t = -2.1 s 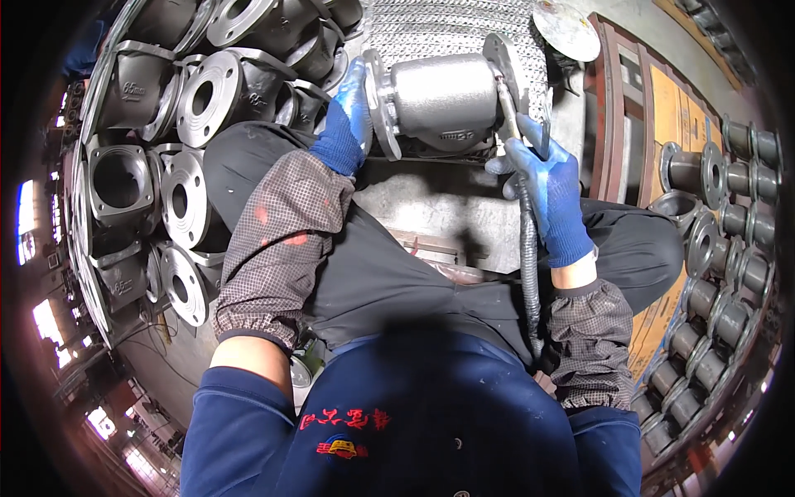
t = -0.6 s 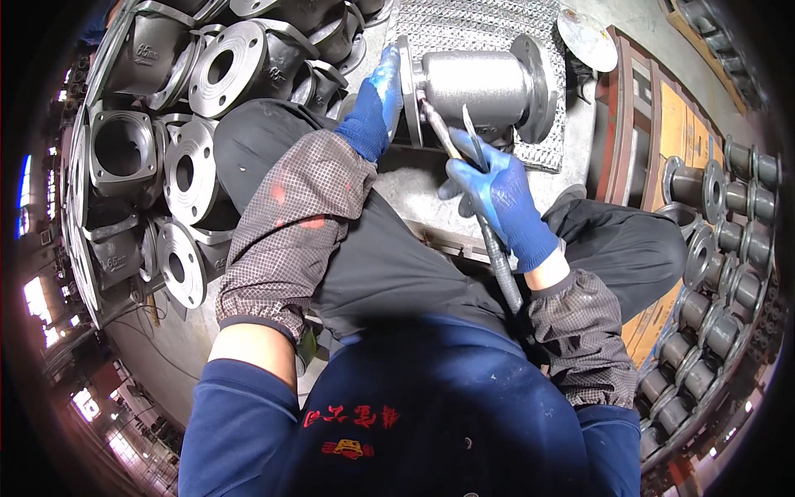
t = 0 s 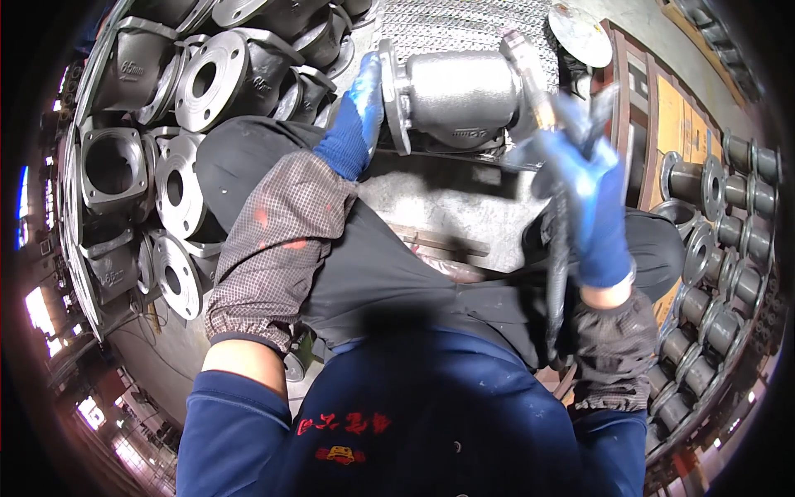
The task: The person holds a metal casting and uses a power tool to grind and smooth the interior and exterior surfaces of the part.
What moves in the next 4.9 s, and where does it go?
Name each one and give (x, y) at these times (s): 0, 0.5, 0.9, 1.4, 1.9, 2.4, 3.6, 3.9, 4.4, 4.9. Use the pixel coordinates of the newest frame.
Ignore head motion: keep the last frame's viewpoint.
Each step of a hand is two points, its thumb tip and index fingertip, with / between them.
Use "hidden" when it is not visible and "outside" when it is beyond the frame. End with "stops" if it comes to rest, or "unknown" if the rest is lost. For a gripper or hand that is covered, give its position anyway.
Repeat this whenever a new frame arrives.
gray flanged metal valve casting: (460, 99) (470, 94) (447, 108) (433, 105) (443, 105) (441, 106) (471, 99) (476, 100) (478, 95) (471, 109)
rotary grinder with flexible shaft: (542, 106) (549, 144) (536, 117) (538, 113) (524, 143) (525, 137) (553, 141) (552, 144) (553, 139) (579, 120)
thin flat metal file: (599, 118) (579, 86) (567, 69) (589, 125) (558, 158) (559, 152) (579, 114) (579, 122) (580, 117) (616, 128)
left hand: (368, 49)/(388, 45) (388, 42)/(410, 47) (379, 25)/(397, 29) (359, 33)/(373, 33) (365, 30)/(377, 31) (367, 36)/(381, 36) (398, 13)/(423, 13) (411, 17)/(411, 10) (421, 23)/(423, 2) (400, 32)/(416, 27)
right hand: (543, 139)/(540, 104) (550, 88)/(538, 81) (528, 81)/(520, 79) (552, 138)/(541, 113) (529, 156)/(522, 135) (533, 151)/(523, 130) (555, 107)/(550, 98) (556, 114)/(550, 104) (558, 108)/(551, 103) (581, 125)/(576, 115)

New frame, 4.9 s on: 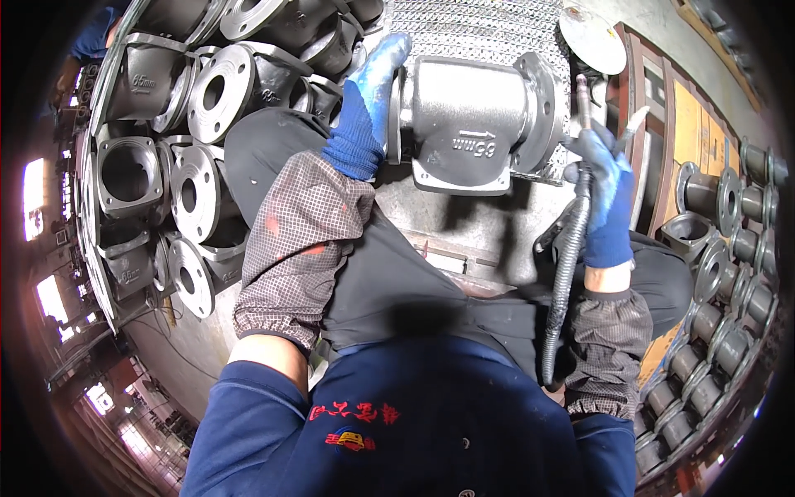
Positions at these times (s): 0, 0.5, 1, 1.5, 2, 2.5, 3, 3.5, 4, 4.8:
gray flanged metal valve casting: (472, 121) (460, 130) (459, 127) (459, 114) (455, 118) (457, 118) (460, 123) (471, 117) (473, 116) (485, 113)
rotary grinder with flexible shaft: (585, 130) (570, 130) (558, 130) (437, 158) (417, 164) (429, 192) (406, 176) (424, 173) (430, 194) (556, 167)
thin flat metal file: (625, 139) (617, 143) (594, 132) (476, 149) (450, 160) (472, 175) (438, 168) (478, 175) (467, 174) (587, 128)
left hand: (395, 44)/(414, 36) (374, 61)/(402, 57) (372, 73)/(401, 69) (364, 76)/(397, 71) (361, 76)/(392, 70) (362, 76)/(396, 72) (375, 70)/(407, 67) (377, 69)/(416, 72) (388, 65)/(427, 78) (431, 77)/(437, 52)
right hand: (587, 137)/(583, 125) (571, 148)/(571, 125) (554, 133)/(562, 118) (439, 163)/(434, 149) (416, 176)/(413, 155) (431, 203)/(429, 180) (405, 190)/(401, 178) (427, 186)/(423, 162) (433, 204)/(437, 183) (564, 126)/(562, 125)

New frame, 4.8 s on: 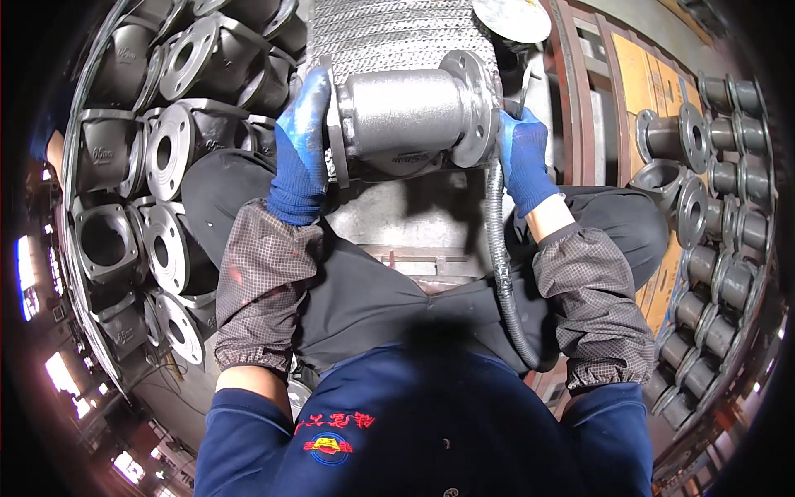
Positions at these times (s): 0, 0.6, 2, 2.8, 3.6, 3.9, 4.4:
gray flanged metal valve casting: (407, 114) (458, 110) (454, 106) (410, 104) stops
rotary grinder with flexible shaft: (497, 149) (545, 110) (398, 123) (486, 214) stops
thin flat metal file: (520, 102) (579, 100) (381, 145) (483, 196) (467, 115) (464, 113) (466, 107)
left hand: (339, 96)/(342, 70) (439, 83)/(396, 24) (403, 84)/(406, 33) (344, 63)/(346, 49) (333, 72)/(336, 51) (333, 76)/(335, 53) (341, 61)/(339, 49)
right hand: (495, 106)/(495, 105) (545, 102)/(545, 98) (401, 159)/(426, 160) (484, 239)/(481, 205) (463, 156)/(468, 134) (461, 159)/(463, 136) (462, 154)/(466, 129)

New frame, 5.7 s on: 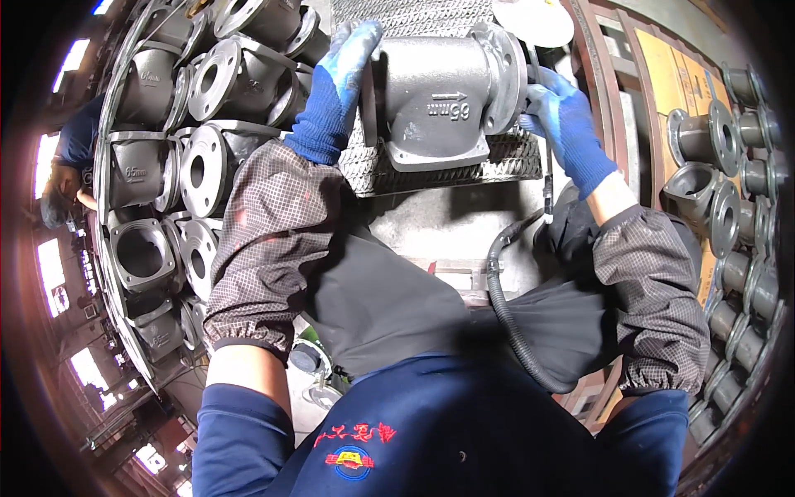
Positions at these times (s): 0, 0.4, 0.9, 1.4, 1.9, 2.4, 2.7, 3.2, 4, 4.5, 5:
gray flanged metal valve casting: (437, 97) (410, 94) (407, 91) (443, 97) (476, 118) (475, 132) (431, 145) (379, 158) (431, 111) (413, 103) (400, 144)
thin flat metal file: (542, 112) (519, 99) (515, 86) (566, 114) (584, 107) (567, 129) (519, 88) (454, 79) (535, 73) (512, 89) (513, 127)
left hand: (367, 41)/(364, 17) (335, 43)/(351, 44) (321, 42)/(336, 50) (408, 32)/(392, 31) (530, 167)/(551, 107) (382, 61)/(395, 48) (354, 77)/(381, 85) (294, 93)/(333, 88) (395, 39)/(410, 32) (373, 46)/(366, 44) (414, 171)/(392, 121)
right hand: (530, 82)/(530, 71) (503, 61)/(501, 47) (499, 55)/(494, 42) (554, 72)/(543, 54) (566, 93)/(555, 73) (550, 84)/(550, 106) (508, 102)/(493, 79) (446, 111)/(437, 100) (517, 52)/(511, 56) (489, 50)/(484, 73) (488, 103)/(482, 112)

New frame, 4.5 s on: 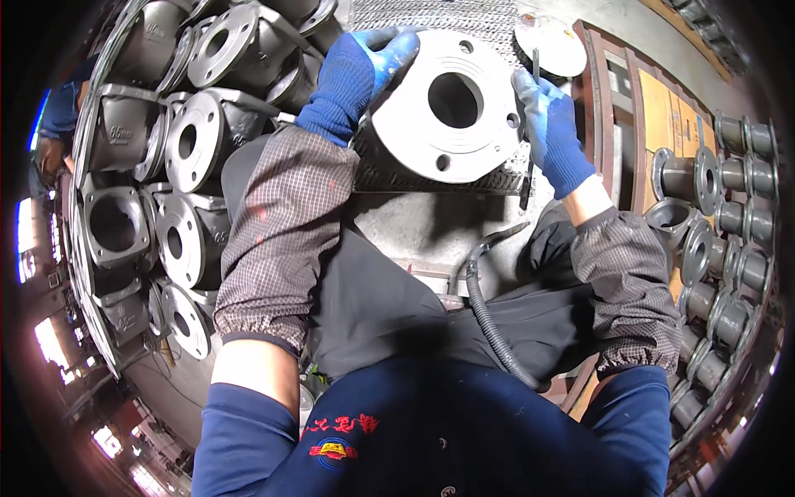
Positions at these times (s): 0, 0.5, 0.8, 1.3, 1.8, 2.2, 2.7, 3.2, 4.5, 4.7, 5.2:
gray flanged metal valve casting: (447, 107) (430, 139) stops
rotary grinder with flexible shaft: (497, 237) (497, 237) (499, 244) (550, 226) (606, 138) (488, 166) (498, 202) (483, 208) (475, 111) (470, 111) (445, 178)
thin flat metal file: (533, 112) (529, 147) (576, 141) (595, 136) (657, 199) (549, 222) (558, 251) (526, 221) (496, 99) (494, 99) (489, 196)
left hand: (415, 41)/(402, 37) (433, 172)/(422, 119) (502, 264)/(491, 253) (559, 234)/(566, 236) (546, 227)/(554, 209) (504, 189)/(516, 160) (508, 247)/(541, 216) (460, 200)/(498, 193) (477, 215)/(512, 219) (459, 207)/(496, 213) (473, 192)/(504, 175)
right hand: (521, 71)/(509, 91) (513, 121)/(502, 128) (559, 116)/(544, 114) (595, 147)/(600, 162) (624, 200)/(601, 166) (507, 262)/(498, 219) (525, 266)/(506, 307) (502, 246)/(486, 257) (479, 127)/(469, 118) (473, 132)/(471, 133) (469, 233)/(454, 254)

